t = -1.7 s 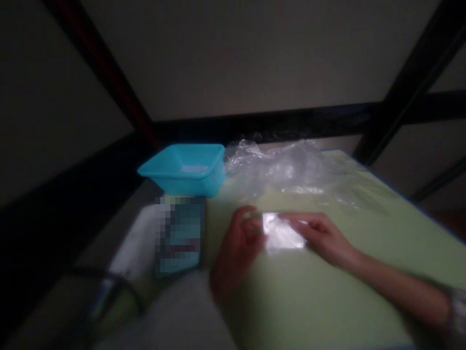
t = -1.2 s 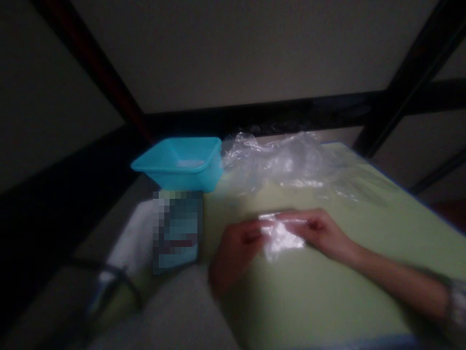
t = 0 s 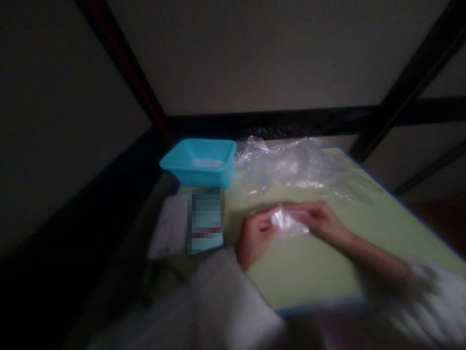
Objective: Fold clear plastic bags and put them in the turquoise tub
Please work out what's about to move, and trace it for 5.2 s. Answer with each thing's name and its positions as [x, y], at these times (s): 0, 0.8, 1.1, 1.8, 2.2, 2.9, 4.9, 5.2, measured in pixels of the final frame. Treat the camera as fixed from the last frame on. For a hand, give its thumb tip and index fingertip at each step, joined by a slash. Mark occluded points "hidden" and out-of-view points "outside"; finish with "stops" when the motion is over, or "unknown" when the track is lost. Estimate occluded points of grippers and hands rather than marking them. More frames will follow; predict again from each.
small folded clear plastic bag: [288, 222] [264, 200] [258, 202] [254, 195] [253, 196] [261, 182] [269, 170] [265, 170]
turquoise plastic tub: [202, 162] [202, 162] [202, 162] [202, 162] [202, 163] hidden [261, 183] [261, 183]
left hand: [280, 229]/[281, 207] [265, 231]/[244, 194] [254, 225]/[238, 192] [206, 184]/[202, 180] [205, 180]/[204, 177] unknown
right hand: [291, 216]/[283, 210] [261, 190]/[255, 190] [257, 191]/[250, 191] [256, 184]/[251, 184] [254, 186]/[250, 187] [264, 174]/[260, 172] [275, 167]/[280, 168] [273, 166]/[276, 171]

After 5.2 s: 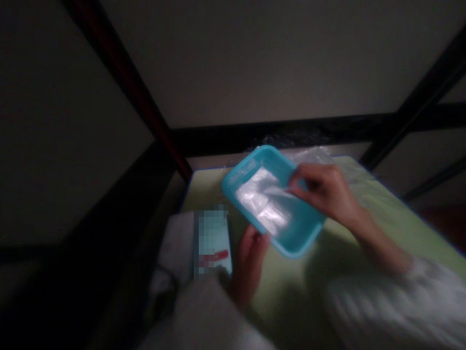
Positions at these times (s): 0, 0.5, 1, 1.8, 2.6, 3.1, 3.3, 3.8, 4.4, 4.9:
small folded clear plastic bag: [280, 192] [278, 188] [270, 193] [263, 192] stops
left hand: [270, 233]/[268, 222] [268, 232]/[267, 222] [267, 232]/[267, 221] [266, 230]/[266, 220] [266, 225]/[267, 218] [265, 224]/[266, 216] [265, 224]/[266, 218] [267, 224]/[267, 218] stops
right hand: [290, 187]/[293, 193] [291, 190]/[287, 196] [281, 193]/[286, 191] [279, 200]/[270, 190] [278, 196]/[269, 191] [278, 188]/[274, 190] [278, 188]/[273, 191] [273, 197]/[262, 188] [266, 198]/[251, 187] [266, 201]/[252, 188]

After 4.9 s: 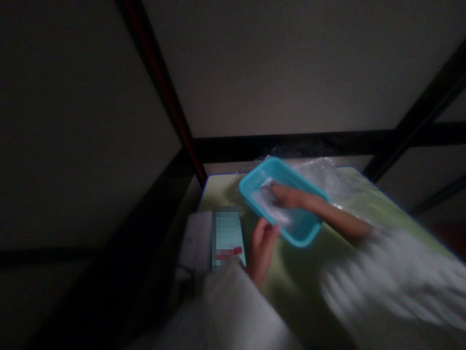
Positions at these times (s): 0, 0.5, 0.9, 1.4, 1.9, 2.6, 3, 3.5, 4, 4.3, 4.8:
small folded clear plastic bag: [270, 196] [272, 197] [267, 195] [244, 180] [225, 183] stops
turquoise plastic tub: [282, 201] [282, 201] [277, 198] [242, 179] [219, 182] [221, 185] stops
large clear plastic bag: hidden hidden hidden hidden hidden hidden hidden [298, 192] [298, 206] [295, 214] [286, 219]
left hand: [279, 225]/[278, 217] [278, 224]/[277, 216] [274, 221]/[273, 216] [247, 204]/[245, 204] [222, 193]/[222, 189] [291, 237]/[292, 240] [314, 275]/[321, 284] [310, 273]/[313, 279] [291, 250]/[286, 237] [295, 249]/[290, 232] [294, 246]/[295, 238]
right hand: [274, 205]/[262, 193] [275, 207]/[266, 202] [276, 204]/[267, 199] [300, 200]/[289, 199] [313, 217]/[305, 219] [310, 219]/[308, 203] [305, 226]/[301, 211] [291, 210]/[288, 201] [315, 219]/[306, 216] [303, 231]/[300, 230] [287, 207]/[282, 199]

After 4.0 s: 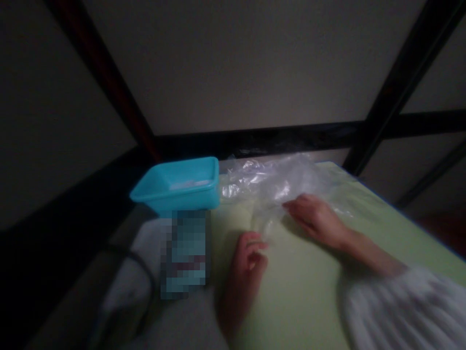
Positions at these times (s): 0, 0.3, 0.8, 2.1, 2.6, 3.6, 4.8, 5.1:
large clear plastic bag: [273, 204] [270, 214] [262, 221] [291, 275] [297, 273] [298, 254] [306, 280] [309, 293]
left hand: [266, 257]/[261, 242] [270, 256]/[266, 236] [268, 251]/[271, 242] [262, 296]/[258, 294] [270, 278]/[267, 267] [268, 257]/[253, 250] [292, 305]/[298, 267] [305, 349]/[318, 308]
right hand: [292, 217]/[283, 215] [280, 232]/[277, 232] [265, 208]/[261, 200] [287, 228]/[277, 214] [296, 224]/[303, 226] [297, 214]/[298, 199] [298, 227]/[294, 225] [300, 243]/[292, 246]

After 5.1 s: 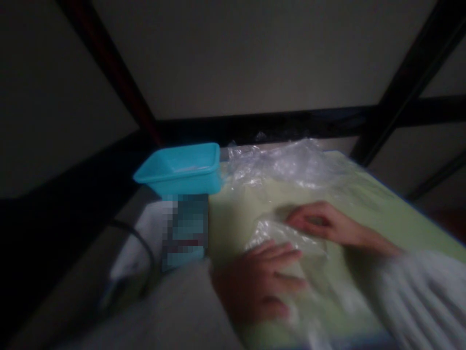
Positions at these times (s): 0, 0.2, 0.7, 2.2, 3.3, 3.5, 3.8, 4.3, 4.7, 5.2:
large clear plastic bag: [302, 274] [303, 281] [305, 271] [295, 256] [292, 254] [289, 253] [290, 255] [289, 255] [289, 255] [284, 248]
left hand: [295, 323]/[311, 289] [299, 333]/[315, 301] [298, 326]/[306, 279] [275, 251]/[281, 229] [266, 246]/[262, 219] [260, 234]/[251, 210] [273, 245]/[270, 218] [276, 254]/[269, 221] [269, 243]/[266, 218] [254, 234]/[254, 233]
right hand: [297, 227]/[288, 230] [287, 256]/[265, 240] [289, 246]/[270, 215] [286, 215]/[273, 198] [287, 228]/[284, 199] [289, 221]/[290, 194] [280, 231]/[274, 202] [280, 237]/[273, 208] [291, 223]/[285, 198] [287, 222]/[278, 200]

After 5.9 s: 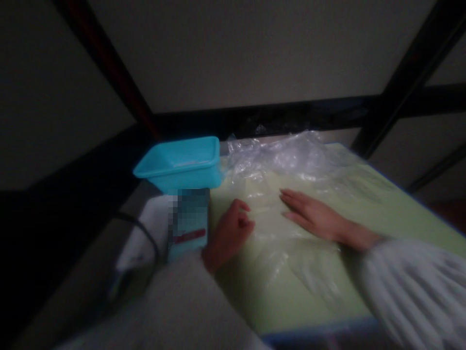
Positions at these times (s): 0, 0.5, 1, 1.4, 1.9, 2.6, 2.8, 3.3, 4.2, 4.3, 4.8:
large clear plastic bag: [285, 237] [286, 236] [282, 234] [283, 231] [284, 232] [284, 230] [283, 229] [283, 228] [284, 237] [284, 238] [283, 229]
left hand: [247, 224]/[249, 215] [263, 222]/[262, 200] [275, 235]/[268, 210] [274, 235]/[268, 210] [279, 234]/[268, 208] [271, 231]/[268, 208] [265, 223]/[266, 205] [288, 269]/[297, 254] [285, 256]/[281, 221] [285, 256]/[281, 221] [293, 284]/[293, 254]
right hand: [286, 218]/[279, 198] [282, 215]/[271, 197] [284, 232]/[272, 202] [297, 217]/[288, 192] [277, 236]/[264, 204] [291, 217]/[282, 189] [291, 217]/[282, 189] [293, 212]/[284, 188] [284, 227]/[271, 206] [285, 226]/[273, 204] [285, 218]/[277, 197]

